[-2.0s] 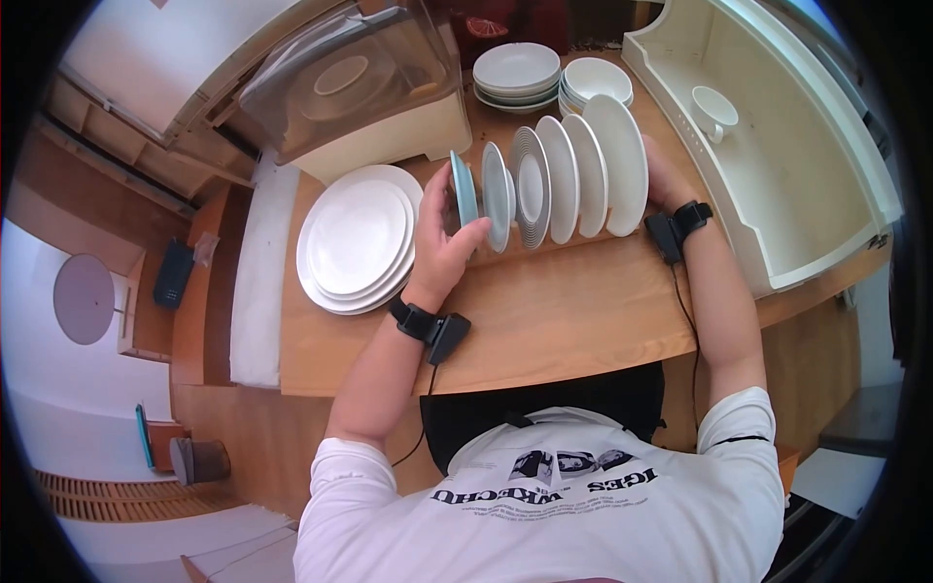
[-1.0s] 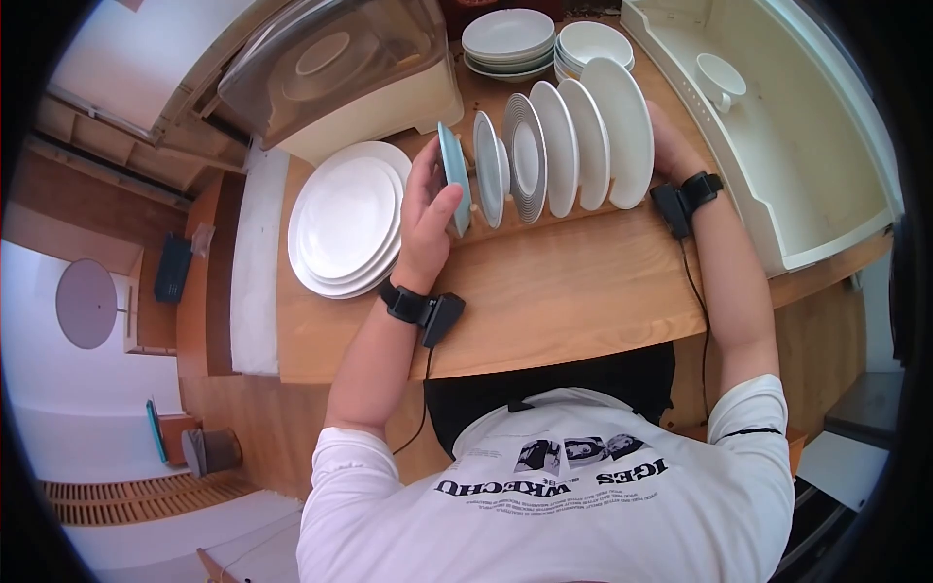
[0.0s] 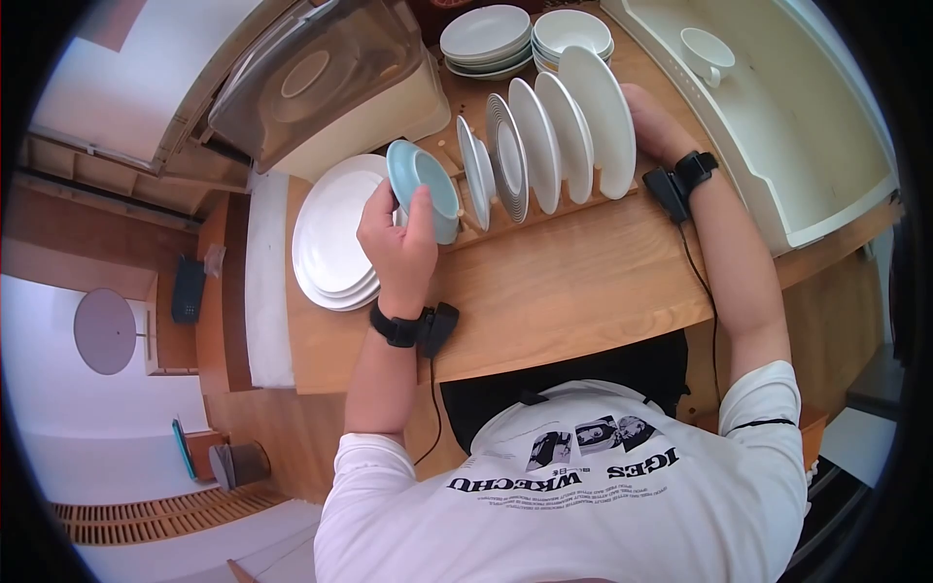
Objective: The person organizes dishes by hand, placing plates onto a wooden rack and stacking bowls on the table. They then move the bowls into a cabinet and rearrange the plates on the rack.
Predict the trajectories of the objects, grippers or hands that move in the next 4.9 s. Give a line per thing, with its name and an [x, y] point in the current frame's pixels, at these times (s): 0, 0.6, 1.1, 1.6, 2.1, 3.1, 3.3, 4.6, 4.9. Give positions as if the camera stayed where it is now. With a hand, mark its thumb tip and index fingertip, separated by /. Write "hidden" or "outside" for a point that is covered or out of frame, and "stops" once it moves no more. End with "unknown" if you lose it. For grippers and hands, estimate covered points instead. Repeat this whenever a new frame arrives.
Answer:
light blue saucer: [423, 189] [437, 176] [432, 172] [425, 175] [424, 176] [436, 190] stops
left hand: [422, 188]/[416, 181] [447, 192]/[443, 165] [441, 189]/[430, 158] [443, 190]/[431, 165] [442, 189]/[431, 164] [482, 198]/[426, 125] [555, 188]/[527, 90] [541, 168]/[504, 88] [529, 133]/[496, 97]
right hand: [596, 79]/[605, 112] [598, 79]/[601, 111] [609, 58]/[608, 88] [603, 88]/[627, 91] [589, 82]/[623, 91] [612, 80]/[604, 91] [610, 84]/[603, 93] [609, 90]/[604, 101] [609, 89]/[605, 101]

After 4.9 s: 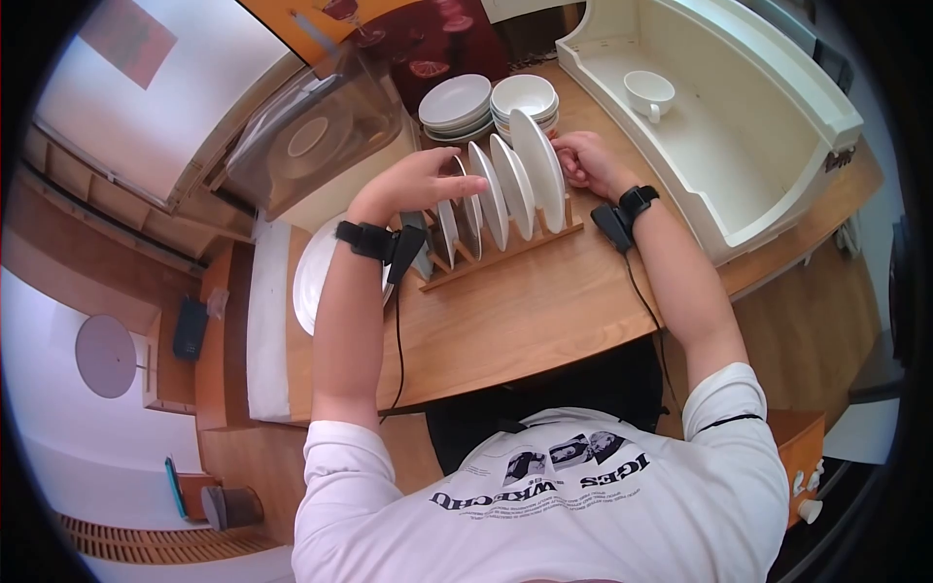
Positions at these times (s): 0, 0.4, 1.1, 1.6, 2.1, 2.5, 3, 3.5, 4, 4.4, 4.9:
larger white plate: [538, 171] [538, 171] [538, 171] [538, 171] [539, 166] [534, 166] [411, 167] [332, 258] [333, 272] [336, 270] [329, 280]
left hand: [481, 185]/[460, 158] [472, 248]/[450, 150] [449, 243]/[409, 159] [436, 244]/[397, 196] [432, 247]/[399, 205] [427, 244]/[394, 205] [371, 247]/[354, 218] [293, 277]/[309, 273] [302, 288]/[312, 296] [305, 291]/[301, 300] [364, 282]/[343, 261]
right hand: [555, 141]/[552, 152] [554, 143]/[551, 152] [555, 143]/[551, 152] [555, 143]/[554, 153] [546, 114]/[551, 136] [543, 130]/[558, 129] [469, 135]/[467, 111] [475, 148]/[486, 154] [497, 160]/[512, 154] [501, 162]/[513, 157] [502, 170]/[516, 165]

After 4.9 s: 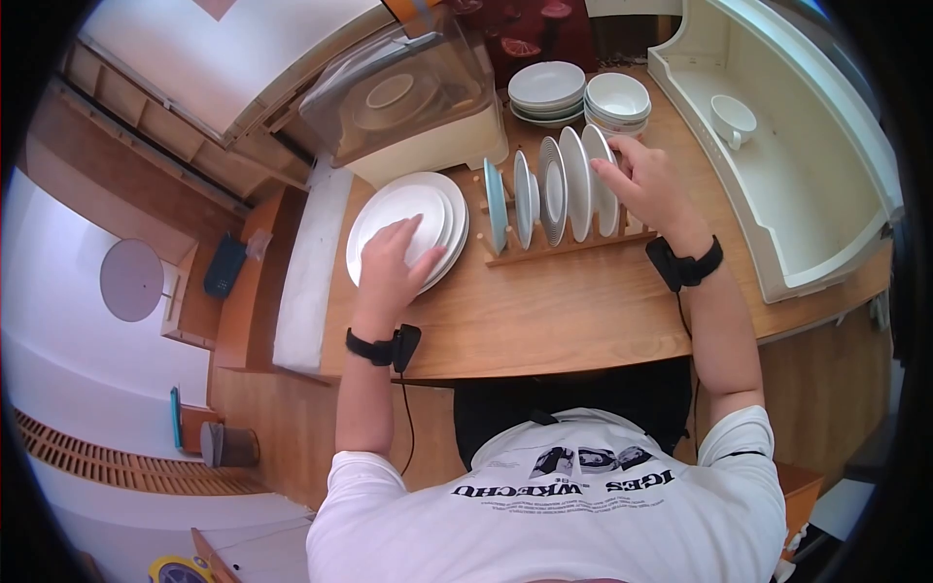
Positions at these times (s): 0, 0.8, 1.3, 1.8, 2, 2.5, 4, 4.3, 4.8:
white plate: [574, 184] [574, 184] [574, 184] [574, 184] [576, 185] [576, 184] [559, 133] [489, 210] [384, 220]
white plate: [599, 179] [598, 166] [498, 215] [389, 220] [388, 226] [396, 224] stops
left hand: [434, 245]/[415, 220] [433, 246]/[418, 223] [428, 256]/[453, 245] [364, 234]/[373, 237] [362, 235]/[371, 240] [373, 237]/[365, 248] [442, 244]/[459, 232] [434, 228]/[456, 235] [358, 236]/[369, 242]
right hand: [599, 162]/[610, 160] [617, 176]/[624, 165] [559, 201]/[537, 173] [578, 155]/[593, 152] [575, 167]/[593, 166] [575, 176]/[593, 177] [622, 152]/[606, 127] [553, 192]/[533, 178] [571, 186]/[572, 190]

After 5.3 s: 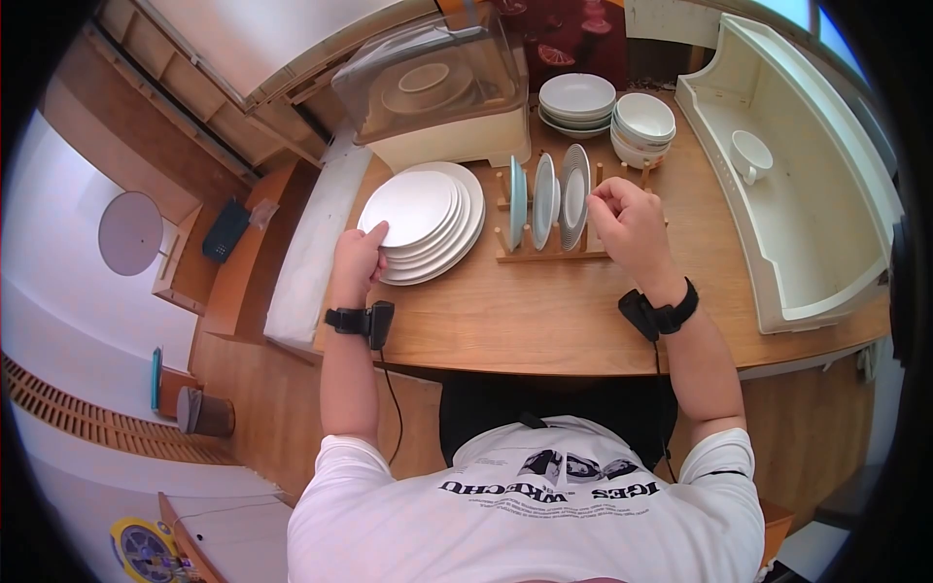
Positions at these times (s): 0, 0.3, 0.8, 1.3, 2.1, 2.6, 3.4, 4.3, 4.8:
white plate: [408, 208] [411, 206] [412, 205] [413, 206] [378, 198] [346, 212] [346, 230] [387, 222] [395, 230]
white plate: [413, 213] [413, 213] [413, 213] [413, 213] [413, 213] [413, 213] [416, 202] [416, 194] [416, 208]
left hand: [384, 222]/[382, 247] [394, 223]/[382, 254] [395, 223]/[383, 254] [384, 224]/[377, 250] [341, 219]/[350, 223] [319, 237]/[330, 241] [321, 250]/[331, 256] [369, 223]/[372, 234] [374, 222]/[379, 225]
right hand: [592, 199]/[596, 204] [590, 200]/[595, 206] [592, 201]/[594, 207] [589, 204]/[592, 209] [599, 196]/[604, 201] [437, 234]/[453, 225] [453, 190]/[451, 204] [447, 188]/[447, 195] [447, 198]/[457, 203]

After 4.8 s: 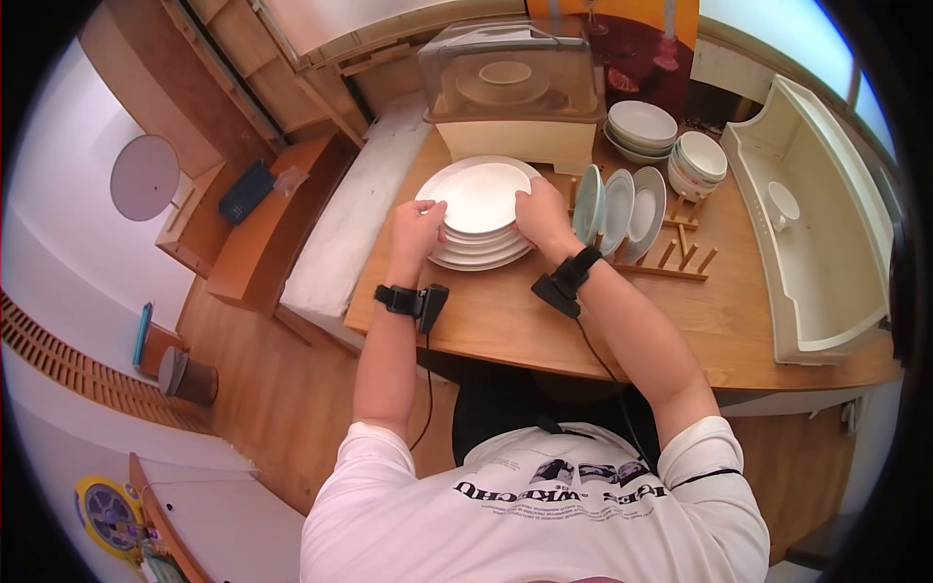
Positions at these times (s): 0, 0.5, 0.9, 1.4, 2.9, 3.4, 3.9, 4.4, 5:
gray striped-rim plate: [643, 214] [643, 214] [643, 214] [643, 214] [643, 214] [646, 210] [618, 166] [604, 180] [607, 178]
white plate: [469, 213] [477, 235] [477, 235] [477, 235] hidden hidden hidden hidden hidden
left hand: [443, 201]/[444, 206] [439, 203]/[438, 204] [436, 203]/[440, 206] [424, 210]/[413, 196] [470, 211]/[446, 185] [571, 163]/[577, 169] [558, 172]/[571, 179] [565, 178]/[576, 188] [571, 183]/[579, 190]
right hand: [517, 193]/[524, 200] [520, 198]/[515, 193] [521, 202]/[518, 192] [519, 232]/[527, 200] [600, 171]/[598, 160] [663, 186]/[666, 186] [658, 166]/[646, 163] [643, 177]/[632, 174] [644, 174]/[634, 174]

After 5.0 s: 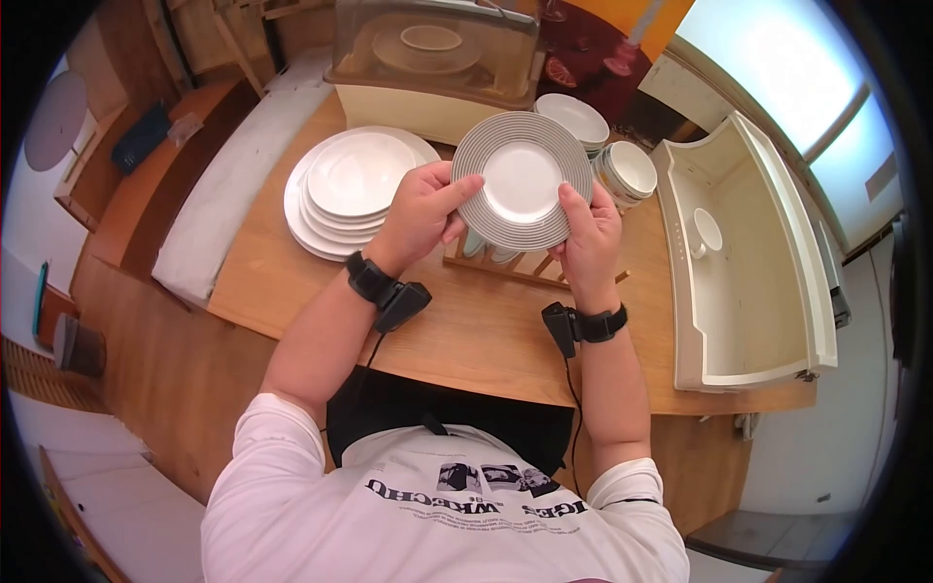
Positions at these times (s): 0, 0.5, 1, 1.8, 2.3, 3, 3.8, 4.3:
light blue saucer: [472, 243] [472, 243] [472, 243] [472, 243] [472, 243] [472, 243] [472, 243] [508, 204]
small white plate with thin rim line: [503, 257] [503, 257] [532, 217] [536, 219] [549, 204] [506, 167] [363, 164] [366, 165]
gray striped-rim plate: [522, 181] [483, 135] [360, 168] [367, 172] [374, 170] [374, 170] hidden hidden
left hand: [476, 178]/[484, 187] [433, 143]/[440, 152] [326, 163]/[325, 172] [338, 171]/[309, 189] [504, 168]/[494, 164] [444, 151]/[457, 160] [329, 165]/[326, 185] [334, 172]/[305, 191]
right hand: [568, 183]/[555, 180] [564, 192]/[556, 181] [536, 207]/[549, 189] [536, 209]/[549, 199] [556, 203]/[566, 187] [544, 196]/[544, 168] [500, 218]/[527, 195] [488, 216]/[528, 180]

